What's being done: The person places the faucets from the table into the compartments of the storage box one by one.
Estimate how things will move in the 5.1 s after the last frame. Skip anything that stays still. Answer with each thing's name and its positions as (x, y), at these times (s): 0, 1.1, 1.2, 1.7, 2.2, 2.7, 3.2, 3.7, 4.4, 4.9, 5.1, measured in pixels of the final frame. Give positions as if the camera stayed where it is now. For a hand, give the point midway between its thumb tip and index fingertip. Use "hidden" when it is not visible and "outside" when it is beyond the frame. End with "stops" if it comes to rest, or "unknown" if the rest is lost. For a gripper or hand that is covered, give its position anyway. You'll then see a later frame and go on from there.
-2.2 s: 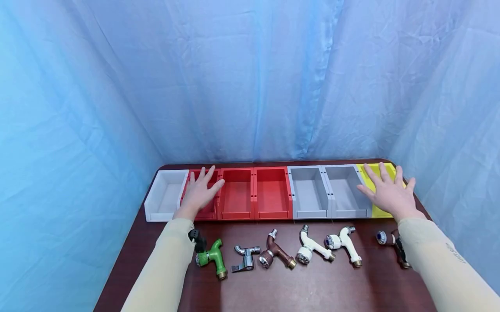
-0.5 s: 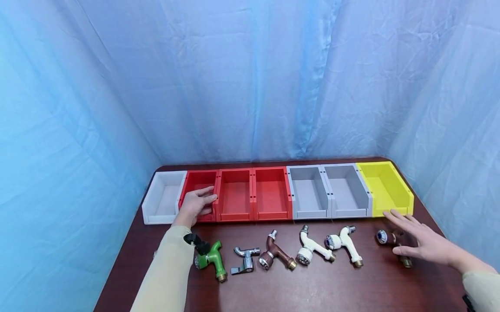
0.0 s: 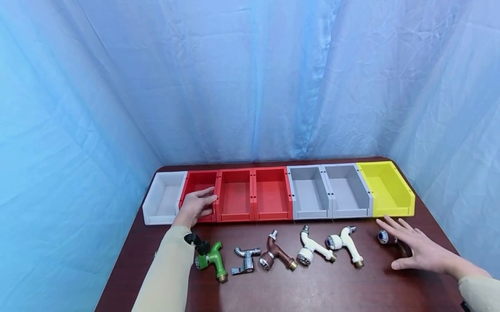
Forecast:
brown faucet: (397, 242) (397, 244) (397, 244) (389, 238) (379, 231) (379, 216) (379, 202) (382, 190) (386, 184) stops
right hand: (385, 242) (391, 250) (390, 250) (381, 245) (369, 239) (370, 226) (369, 213) (373, 201) (372, 193) (375, 190) (375, 190)

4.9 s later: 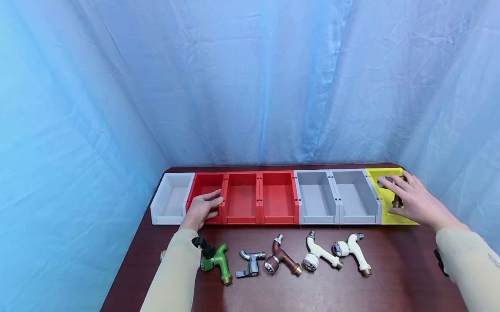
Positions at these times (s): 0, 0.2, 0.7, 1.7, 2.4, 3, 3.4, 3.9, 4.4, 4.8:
brown faucet: (396, 188) (396, 188) (394, 191) (389, 201) stops
right hand: (384, 197) (384, 197) (383, 197) (382, 197) (382, 197) (377, 203) (371, 211) (365, 224) (358, 237) (355, 247)

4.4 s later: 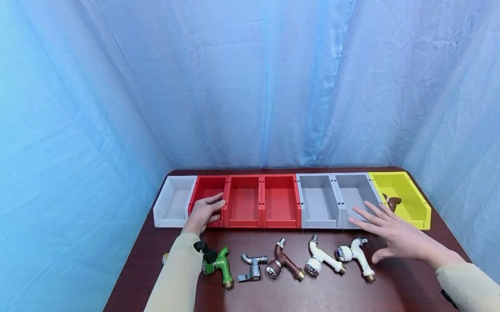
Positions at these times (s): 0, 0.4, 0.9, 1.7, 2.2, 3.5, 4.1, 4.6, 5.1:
white faucet: (356, 252) (356, 252) (356, 252) (356, 254) (354, 251) (351, 230) (355, 216) (356, 210) (359, 204)
right hand: (361, 241) (359, 252) (357, 266) (355, 272) (351, 267) (344, 246) (346, 233) (347, 226) (349, 220)

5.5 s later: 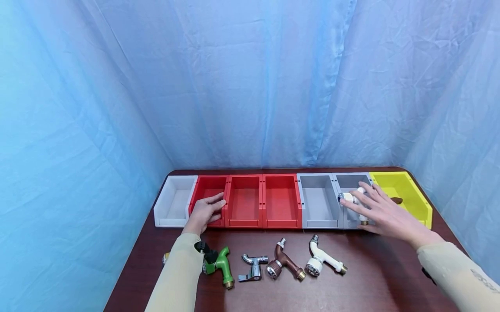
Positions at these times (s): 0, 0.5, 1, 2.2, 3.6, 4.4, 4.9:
right hand: (351, 215) (348, 211) (352, 208) (356, 204) (349, 209) (338, 231) (332, 246)

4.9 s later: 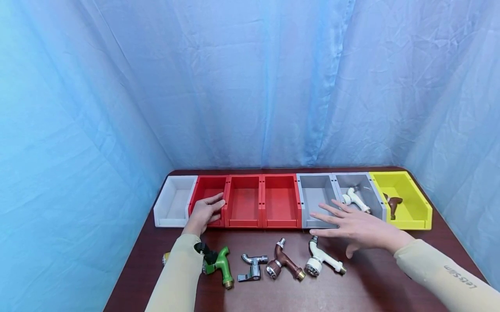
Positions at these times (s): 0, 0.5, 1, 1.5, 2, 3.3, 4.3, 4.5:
white faucet: (320, 255) (320, 255) (323, 258) (323, 257) (322, 259) (321, 238) (324, 214) (324, 210)
right hand: (331, 246) (327, 264) (326, 271) (323, 270) (320, 276) (318, 254) (321, 230) (321, 226)

